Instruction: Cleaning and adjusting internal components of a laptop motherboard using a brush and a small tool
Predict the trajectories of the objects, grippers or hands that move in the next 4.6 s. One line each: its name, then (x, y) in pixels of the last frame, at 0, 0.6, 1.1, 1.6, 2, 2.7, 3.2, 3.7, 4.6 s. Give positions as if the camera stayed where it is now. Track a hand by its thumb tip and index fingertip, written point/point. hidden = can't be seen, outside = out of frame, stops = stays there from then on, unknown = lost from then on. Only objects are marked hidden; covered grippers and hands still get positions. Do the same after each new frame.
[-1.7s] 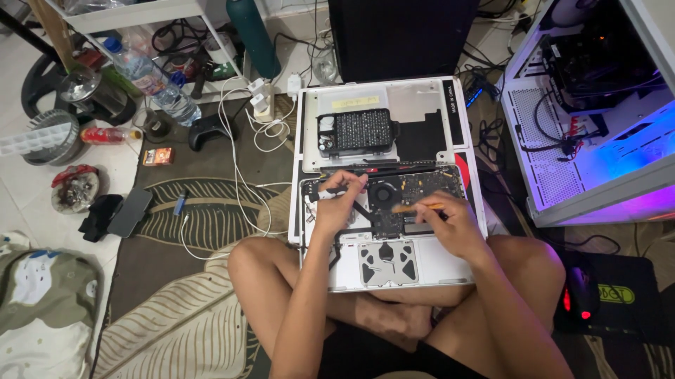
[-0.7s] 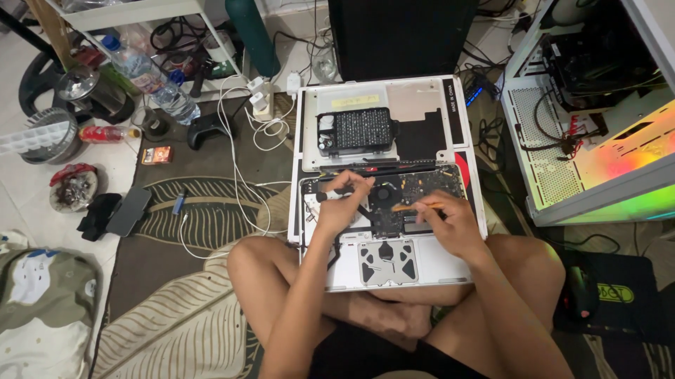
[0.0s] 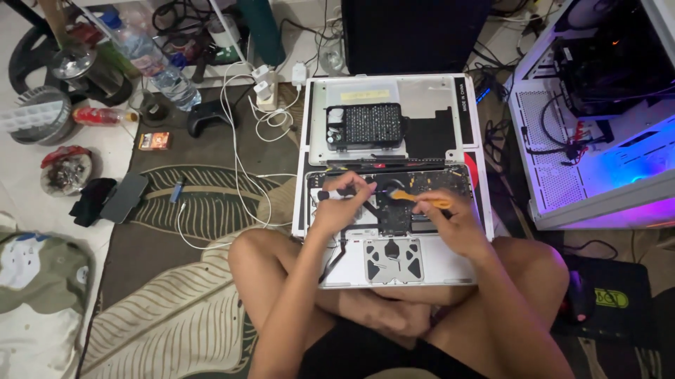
small orange-handled brush: (420, 200) (411, 218) (413, 222) (413, 218) stops
right hand: (420, 205)/(414, 205) (413, 217)/(409, 226) (413, 217)/(412, 230) (412, 217)/(411, 228) (414, 216)/(411, 226) (414, 217)/(409, 226) (413, 217)/(411, 228) (414, 215)/(410, 223) (414, 215)/(408, 221)

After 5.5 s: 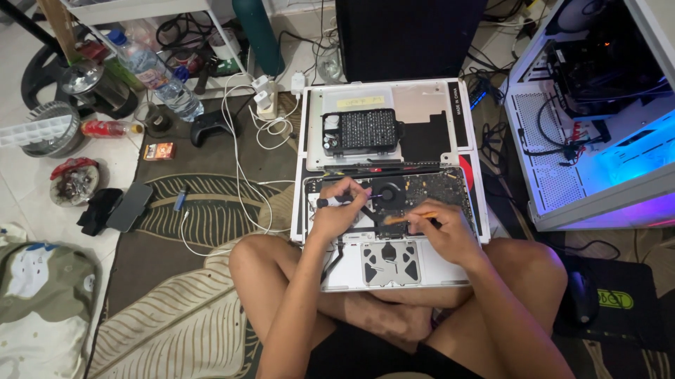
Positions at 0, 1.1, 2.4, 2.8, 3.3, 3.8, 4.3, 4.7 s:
small orange-handled brush: (410, 218) (411, 216) (412, 209) (410, 206) (408, 204) (404, 205) (402, 207) (405, 212)
right hand: (411, 217)/(407, 225) (412, 214)/(411, 225) (417, 216)/(412, 209) (423, 212)/(405, 212) (422, 210)/(405, 212) (427, 207)/(406, 211) stops

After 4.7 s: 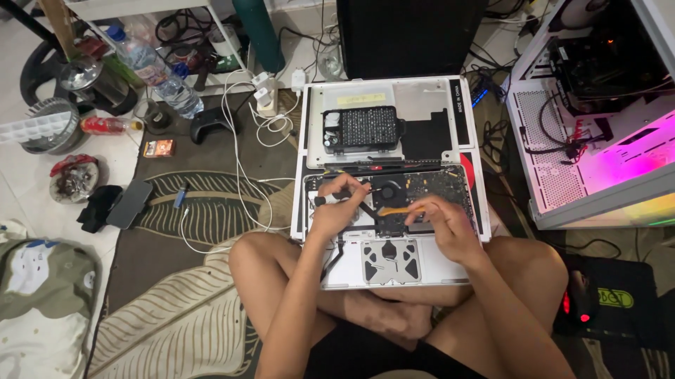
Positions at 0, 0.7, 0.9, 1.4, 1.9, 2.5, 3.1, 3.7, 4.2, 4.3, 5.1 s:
small orange-handled brush: (405, 210) (419, 206) (425, 203) (428, 202) (431, 184) (434, 198) (438, 193) (441, 188) (441, 189) (437, 202) (437, 203)
right hand: (428, 205)/(408, 209) (440, 199)/(422, 209) (446, 197)/(427, 210) (450, 193)/(430, 202) (449, 185)/(429, 183) (462, 182)/(439, 193) (463, 184)/(441, 192) (461, 184)/(441, 189) (461, 185)/(441, 193) stops

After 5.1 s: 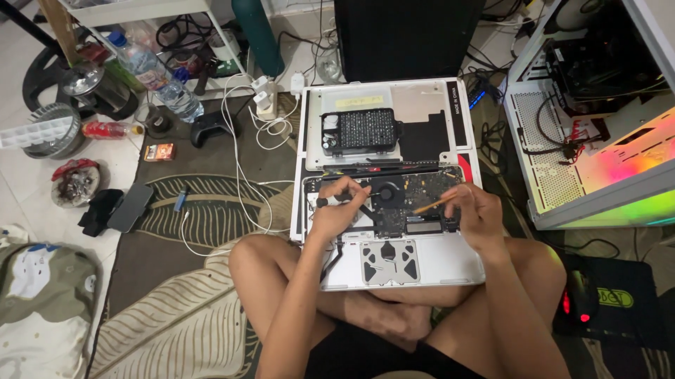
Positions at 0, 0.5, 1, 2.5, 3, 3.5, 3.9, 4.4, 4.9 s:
small orange-handled brush: (437, 203) (436, 201) (438, 194) (436, 203) (435, 190) (434, 196) (431, 207) stops
right hand: (461, 185)/(440, 196) (460, 186)/(440, 196) (462, 186)/(442, 197) (458, 185)/(439, 197) (452, 187)/(436, 191) (453, 188)/(435, 197) (449, 190)/(434, 200) (443, 193)/(429, 203) (441, 195)/(427, 205)

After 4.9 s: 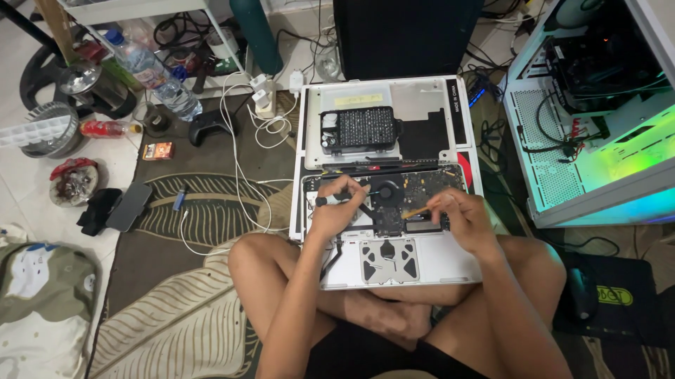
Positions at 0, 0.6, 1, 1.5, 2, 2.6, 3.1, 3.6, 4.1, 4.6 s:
small orange-handled brush: (426, 208) (429, 210) (430, 194) (423, 201) (411, 210) (405, 206) (420, 203) (427, 195) (427, 194) (426, 187)
right hand: (440, 194)/(426, 204) (444, 194)/(430, 206) (448, 191)/(433, 199) (441, 195)/(424, 203) (432, 202)/(415, 209) (425, 204)/(408, 210) (441, 191)/(423, 198) (446, 186)/(428, 192) (448, 186)/(430, 190) (444, 185)/(427, 186)

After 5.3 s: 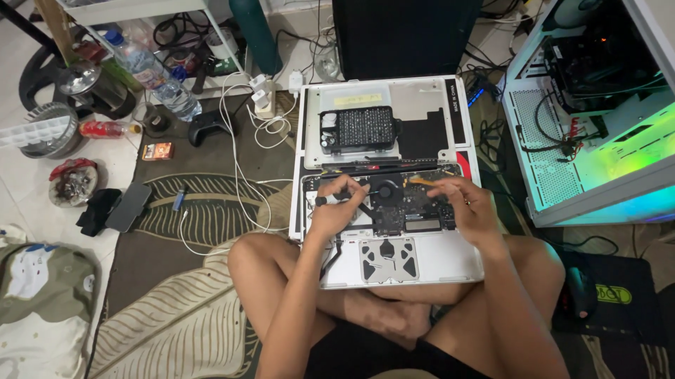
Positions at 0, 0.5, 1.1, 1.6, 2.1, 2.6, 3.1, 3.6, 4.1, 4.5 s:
small orange-handled brush: (433, 184) (438, 183) (448, 187) (461, 180) (471, 176) (482, 180) (480, 193) (476, 206) (473, 193) (463, 195)
right hand: (447, 185)/(432, 184) (455, 181)/(438, 183) (470, 174)/(451, 183) (486, 170)/(465, 178) (496, 168)/(475, 178) (503, 168)/(484, 180) (506, 170)/(486, 185) (496, 175)/(481, 195) (495, 175)/(477, 192) (483, 179)/(464, 192)

